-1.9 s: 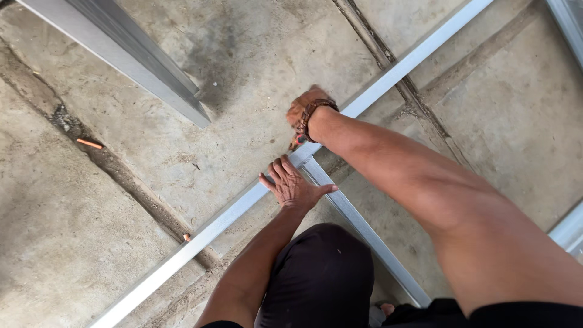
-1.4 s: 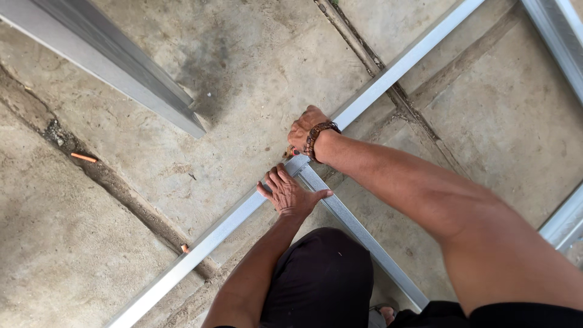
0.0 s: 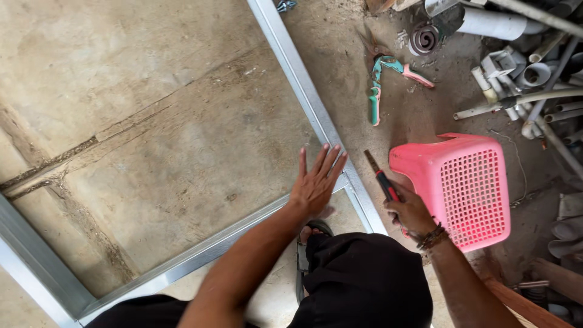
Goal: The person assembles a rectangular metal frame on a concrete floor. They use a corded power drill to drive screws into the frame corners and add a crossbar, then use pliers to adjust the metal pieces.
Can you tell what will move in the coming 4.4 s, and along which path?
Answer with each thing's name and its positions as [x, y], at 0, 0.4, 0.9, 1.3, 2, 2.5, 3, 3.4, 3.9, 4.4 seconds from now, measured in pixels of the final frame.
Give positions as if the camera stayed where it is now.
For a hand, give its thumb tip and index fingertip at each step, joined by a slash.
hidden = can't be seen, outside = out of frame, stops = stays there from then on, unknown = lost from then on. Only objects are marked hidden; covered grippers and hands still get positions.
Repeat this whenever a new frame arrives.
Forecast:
red and black pliers: [383, 179] [381, 186] [375, 189] [362, 187] [370, 185] [367, 165] [364, 163] [364, 163] [359, 159] [353, 166]
metal crossbar: [210, 249] [210, 249] [210, 249] [210, 249] [210, 249] [233, 237] [233, 237] [234, 240] [249, 238] [264, 245]
left hand: [329, 216]/[339, 153] [318, 201]/[334, 155] [312, 201]/[327, 156] [321, 199]/[328, 147] [324, 184]/[339, 154] [306, 205]/[303, 193] [314, 208]/[307, 194] [308, 201]/[303, 190] [294, 194]/[290, 184] [293, 190]/[290, 182]
right hand: [385, 206]/[384, 182] [374, 217]/[378, 189] [370, 218]/[367, 185] [361, 217]/[362, 183] [386, 209]/[375, 175] [368, 188]/[379, 165] [351, 201]/[360, 186] [354, 187]/[360, 178] [353, 180]/[368, 167] [349, 186]/[359, 166]

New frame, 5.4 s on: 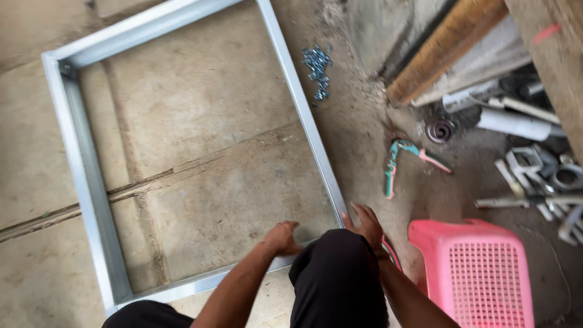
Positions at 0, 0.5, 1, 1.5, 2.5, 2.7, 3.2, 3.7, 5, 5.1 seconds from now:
red corded power drill: hidden outside outside outside outside outside outside [314, 88] [349, 104] [343, 105]
left hand: [302, 248]/[294, 220] [169, 170]/[149, 150] [221, 112]/[212, 87] [260, 55]/[255, 35] [236, 23]/[220, 3] outside [253, 32]/[251, 6] [338, 121]/[351, 108] [311, 82]/[316, 85] [301, 81]/[307, 85]
right hand: [341, 214]/[352, 201] [323, 185]/[331, 154] [324, 176]/[332, 169] [287, 140]/[297, 115] [288, 155]/[304, 151] [292, 159]/[307, 149] [274, 86]/[289, 75] [319, 175]/[330, 164] [354, 187]/[355, 168] [356, 188]/[353, 168]

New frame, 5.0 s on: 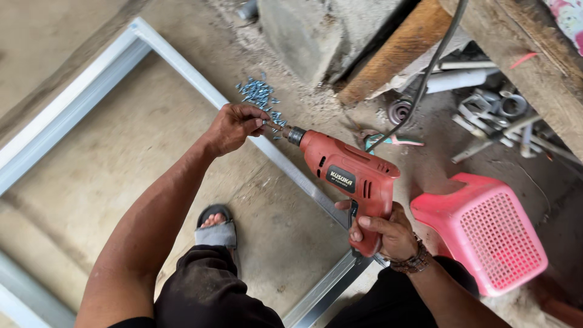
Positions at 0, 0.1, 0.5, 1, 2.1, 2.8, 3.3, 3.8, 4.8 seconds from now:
red corded power drill: [351, 175] [349, 184] [364, 227] [424, 320] [464, 326] [438, 290] [432, 289] stops
small metal screw: [265, 122] [256, 128] [230, 158] [222, 208] hidden hidden hidden hidden hidden
left hand: [261, 121]/[267, 121] [252, 126]/[259, 126] [230, 157]/[237, 152] [222, 205]/[229, 198] [388, 271]/[406, 262] [422, 253]/[424, 252] [416, 252]/[420, 250] [411, 254]/[418, 254] [409, 254]/[417, 255]
right hand: [365, 218]/[353, 195] [367, 219]/[351, 196] [373, 224]/[351, 204] [395, 238]/[371, 223] outside [475, 311]/[473, 292] [474, 307]/[470, 288] [468, 311]/[466, 294] [459, 315]/[466, 307]

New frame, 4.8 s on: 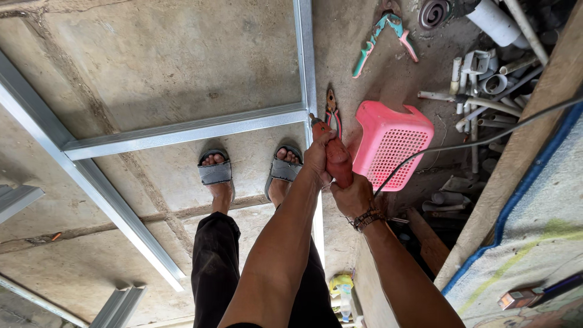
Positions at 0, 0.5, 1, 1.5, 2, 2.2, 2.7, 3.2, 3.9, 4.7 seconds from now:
red corded power drill: [334, 153] [337, 153] [334, 153] [336, 153] [338, 152] [340, 152] [336, 154] [337, 153] [333, 155] [369, 122]
left hand: [333, 131]/[336, 137] [337, 133]/[339, 139] [335, 133]/[338, 140] [337, 131]/[340, 141] [338, 130]/[340, 139] [339, 131]/[342, 140] [337, 131]/[340, 141] [336, 132]/[339, 143] [333, 134]/[337, 141] [267, 169]/[244, 152]
right hand: [331, 184]/[340, 182] [335, 186]/[342, 188] [334, 186]/[340, 188] [336, 186]/[342, 190] [339, 185]/[345, 190] [340, 186]/[347, 192] [337, 187]/[344, 193] [337, 185]/[344, 187] [331, 187]/[338, 186] [356, 160]/[359, 149]

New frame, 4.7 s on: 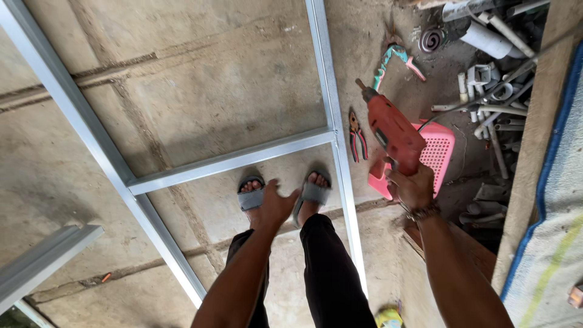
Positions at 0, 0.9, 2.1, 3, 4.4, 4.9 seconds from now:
red corded power drill: [394, 130] [285, 77] [275, 82] stops
rectangular metal frame: [327, 77] [327, 77] [327, 77] [321, 71] [299, 81] [302, 59]
metal crossbar: [232, 161] [229, 158] [246, 131] [271, 136] [278, 135] [283, 136]
small metal screw: [335, 133] [335, 133] [335, 133] [354, 126] [360, 120] [369, 114]
left hand: [301, 191]/[279, 179] [250, 154]/[249, 147] [228, 142]/[218, 119] [170, 172]/[136, 174] [190, 169]/[167, 173] [191, 167]/[168, 172]
right hand: [386, 170]/[387, 161] [314, 77]/[307, 62] [333, 123]/[350, 109] [370, 133]/[382, 129] [247, 159]/[257, 141] [249, 159]/[259, 140]

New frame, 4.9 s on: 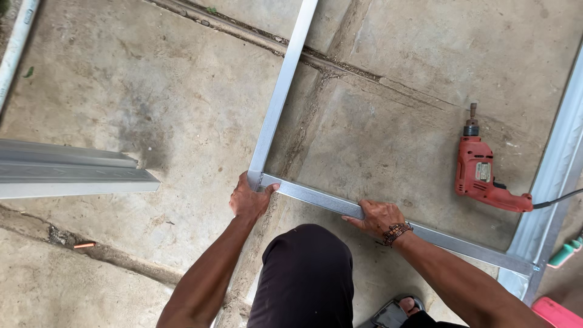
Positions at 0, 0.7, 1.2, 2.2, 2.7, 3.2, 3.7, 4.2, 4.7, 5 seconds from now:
red corded power drill: [479, 172] [479, 172] [479, 172] [479, 172] [479, 172] [452, 158] [442, 147] [419, 163] [414, 156] [412, 154]
rectangular metal frame: [560, 164] [560, 165] [577, 157] outside stops
metal crossbar: [394, 223] [345, 198] [338, 208] [374, 214] stops
small metal screw: [536, 268] [505, 259] [488, 253] [492, 260] hidden hidden hidden hidden hidden hidden
small metal screw: hidden hidden hidden outside [410, 167] [333, 157] [310, 145] [315, 147] [306, 139] [304, 138]
left hand: [279, 185]/[248, 172] [265, 170]/[241, 168] [242, 164]/[207, 150] [330, 154]/[316, 137] [405, 159]/[405, 157] [334, 152]/[329, 151] [304, 142]/[312, 140] [310, 142]/[315, 142] [299, 137]/[307, 139] [295, 136]/[304, 138]
right hand: [345, 220]/[363, 210] [399, 196]/[404, 176] [572, 126]/[573, 123] outside [416, 174]/[431, 149] [465, 189]/[472, 154] [480, 183]/[469, 165] [470, 195]/[453, 185] [465, 192]/[444, 176] [461, 190]/[442, 175]

